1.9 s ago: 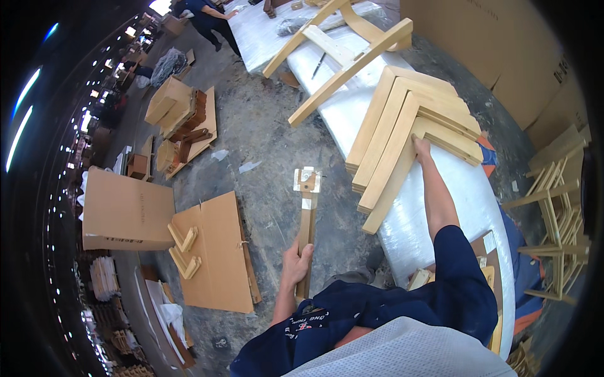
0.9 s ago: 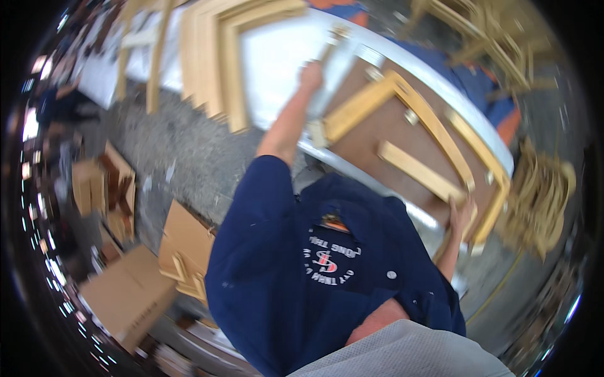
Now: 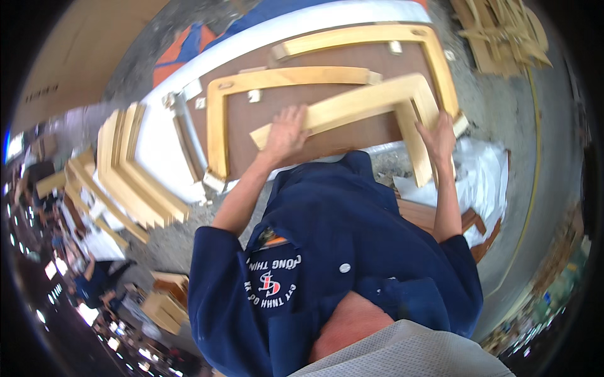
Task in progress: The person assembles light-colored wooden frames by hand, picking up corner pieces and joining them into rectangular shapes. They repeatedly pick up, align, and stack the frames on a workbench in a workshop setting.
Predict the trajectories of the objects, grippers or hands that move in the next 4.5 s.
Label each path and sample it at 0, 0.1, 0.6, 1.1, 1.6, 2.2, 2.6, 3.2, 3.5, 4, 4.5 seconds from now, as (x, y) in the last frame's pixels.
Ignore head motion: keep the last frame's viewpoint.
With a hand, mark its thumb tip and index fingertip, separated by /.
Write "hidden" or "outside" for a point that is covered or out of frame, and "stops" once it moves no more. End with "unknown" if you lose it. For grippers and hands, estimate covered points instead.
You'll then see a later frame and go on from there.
light L-shaped wooden corner piece: (363, 102) (373, 71) (385, 34) (379, 30) (366, 31) stops
light L-shaped wooden corner piece: (408, 127) (408, 127) (408, 127) (408, 127) (349, 99) (270, 16) (244, 68) (242, 78) (247, 75) (254, 77) (262, 79)
left hand: (306, 131)/(302, 103) (308, 101)/(305, 73) (335, 49)/(337, 25) (348, 109)/(345, 77) (345, 121)/(330, 104) (280, 122)/(253, 108) (231, 135)/(199, 128) (233, 140)/(204, 139) (235, 140)/(205, 137) (213, 111)/(188, 111) (195, 88)/(177, 81)
right hand: (417, 123)/(437, 117) (423, 99)/(442, 97) (429, 71)/(449, 65) (424, 91)/(445, 85) (357, 118)/(356, 104) (277, 46)/(279, 28) (289, 73)/(282, 48) (272, 81)/(270, 62) (273, 83)/(267, 62) (321, 82)/(318, 55) (322, 82)/(324, 64)

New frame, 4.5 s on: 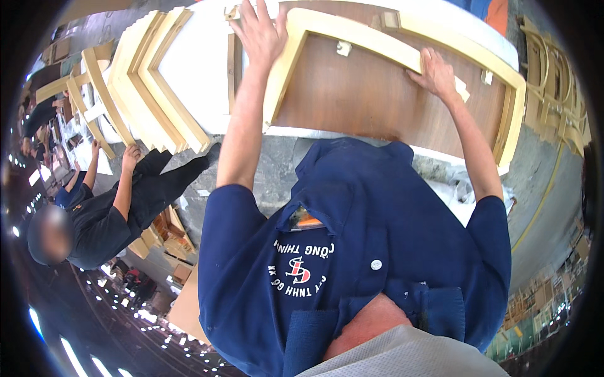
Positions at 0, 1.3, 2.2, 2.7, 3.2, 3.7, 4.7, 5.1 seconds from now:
light L-shaped wooden corner piece: (469, 49) (469, 49) (469, 49) (469, 49) (469, 49) (469, 49) (489, 63) (482, 57)
light L-shaped wooden corner piece: (363, 38) (341, 28) (363, 42) (346, 39) (346, 44) (347, 69) (361, 39) (361, 39)
left hand: (284, 11)/outside (378, 64)/(389, 44) (310, 14)/outside (289, 38)/(269, 30) (312, 42)/(315, 20) (311, 42)/(322, 27) (420, 43)/(425, 23) (421, 41)/(426, 20)
right hand: (412, 69)/(423, 56) (402, 59)/(405, 53) (419, 79)/(430, 61) (428, 84)/(441, 75) (398, 70)/(407, 55) (410, 92)/(410, 66) (407, 76)/(424, 57) (455, 128)/(471, 126)

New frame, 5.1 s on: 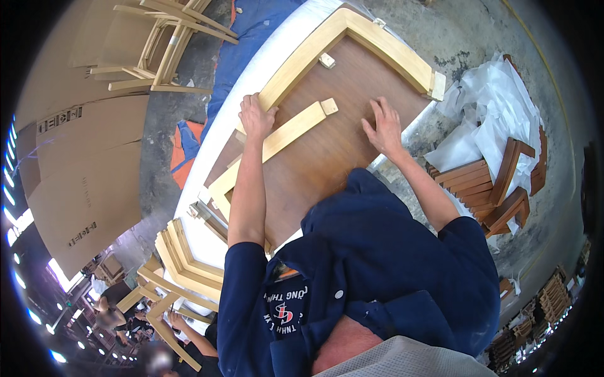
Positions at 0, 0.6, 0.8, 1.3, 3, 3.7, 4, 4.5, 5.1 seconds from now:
wooden gauge stick with taped ends: (213, 223) (213, 223) (213, 223) (213, 223) (318, 93) (412, 98) (385, 86) (296, 105) (290, 116)
light L-shaped wooden corner piece: (311, 49) (304, 51) (300, 63) (318, 127) (299, 162) (419, 138) (399, 113) (290, 201) (277, 222)
light L-shaped wooden corner piece: (274, 143) (274, 143) (274, 143) (274, 143) (274, 143) (247, 155) (188, 199) (233, 180) (240, 166)
left hand: (276, 109)/(258, 94) (266, 104)/(250, 93) (270, 121)/(248, 106) (251, 221)/(230, 221) (266, 184)/(237, 161) (216, 167)/(223, 177) (147, 225)/(138, 210) (156, 220)/(158, 188) (241, 227)/(217, 198)
right hand: (365, 123)/(373, 102) (351, 97)/(355, 87) (335, 62)/(330, 59) (291, 138)/(288, 113) (232, 159)/(221, 133) (416, 113)/(407, 59) (394, 64)/(347, 35) (227, 185)/(203, 159) (214, 215)/(200, 184)

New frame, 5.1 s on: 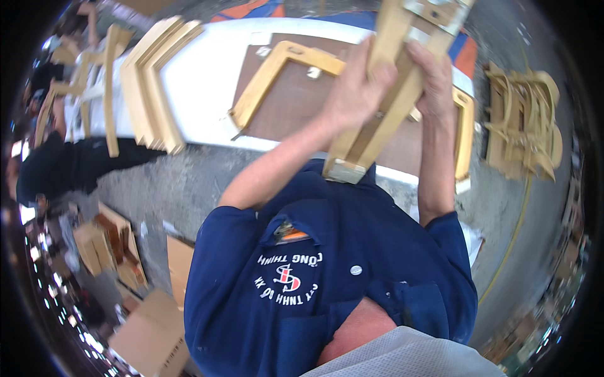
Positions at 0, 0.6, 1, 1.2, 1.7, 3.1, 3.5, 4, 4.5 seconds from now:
wooden gauge stick with taped ends: (389, 90) (353, 65) (271, 50) (246, 49) (216, 53) (154, 181) (170, 137) (240, 90) (220, 74)
light L-shaped wooden corner piece: (402, 106) (307, 73) (193, 66) (165, 68) (130, 71) (152, 88) (150, 79) stops
light L-shaped wooden corner piece: (379, 58) (212, 62) (156, 91) (154, 89) (150, 87) hidden hidden hidden hidden
left hand: (401, 72)/(382, 43) (225, 97)/(223, 86) (161, 103)/(173, 98) (155, 98)/(169, 93) (174, 141)/(184, 134) (119, 180)/(130, 175) (130, 145)/(135, 139) (218, 96)/(214, 90) (230, 85)/(220, 76)
right hand: (412, 45)/(405, 29) (315, 24)/(341, 2) (212, 23)/outside (181, 28)/outside (143, 46)/(159, 13) (148, 80)/(163, 59) (156, 78)/(175, 68) (312, 96)/(319, 95) (391, 155)/(392, 153)

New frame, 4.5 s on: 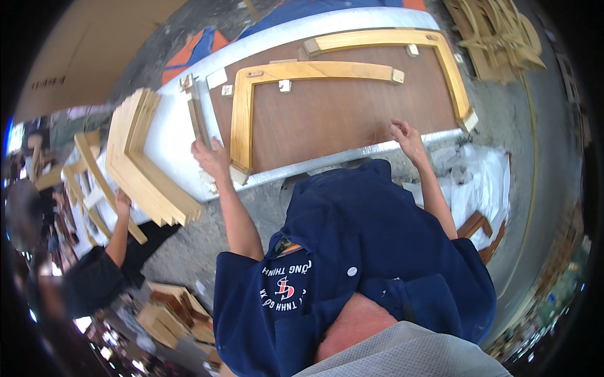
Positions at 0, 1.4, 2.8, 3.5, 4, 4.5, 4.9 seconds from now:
left hand: (215, 139)/(201, 136) (352, 283)/(354, 278) (383, 330)/(384, 326) (340, 362)/(344, 358) (319, 364)/(320, 362) (301, 345)/(294, 337) (304, 339)/(299, 332)
right hand: (392, 127)/(392, 123) (285, 242)/(286, 235) (333, 331)/(331, 326) (342, 346)/(343, 342) (337, 353)/(339, 348) (313, 352)/(315, 347) (304, 340)/(301, 335)

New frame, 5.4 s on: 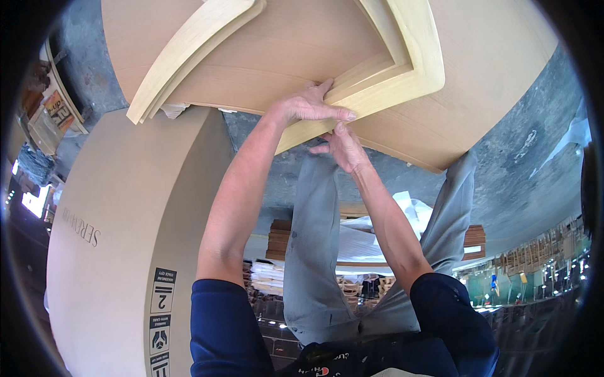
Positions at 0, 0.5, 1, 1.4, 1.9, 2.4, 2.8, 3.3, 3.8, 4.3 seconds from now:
bundle of light L-shaped wooden pieces: (377, 90) (380, 126) (376, 132) (383, 140) (443, 210) hidden hidden hidden hidden hidden
left hand: (354, 122)/(325, 83) (359, 156)/(336, 116) (332, 154)/(318, 136) (356, 182)/(344, 140) (492, 259)/(467, 200) unknown
right hand: (338, 123)/(321, 111) (333, 158)/(336, 145) (333, 164)/(333, 149) (338, 185)/(340, 161) (432, 296)/(413, 226) unknown

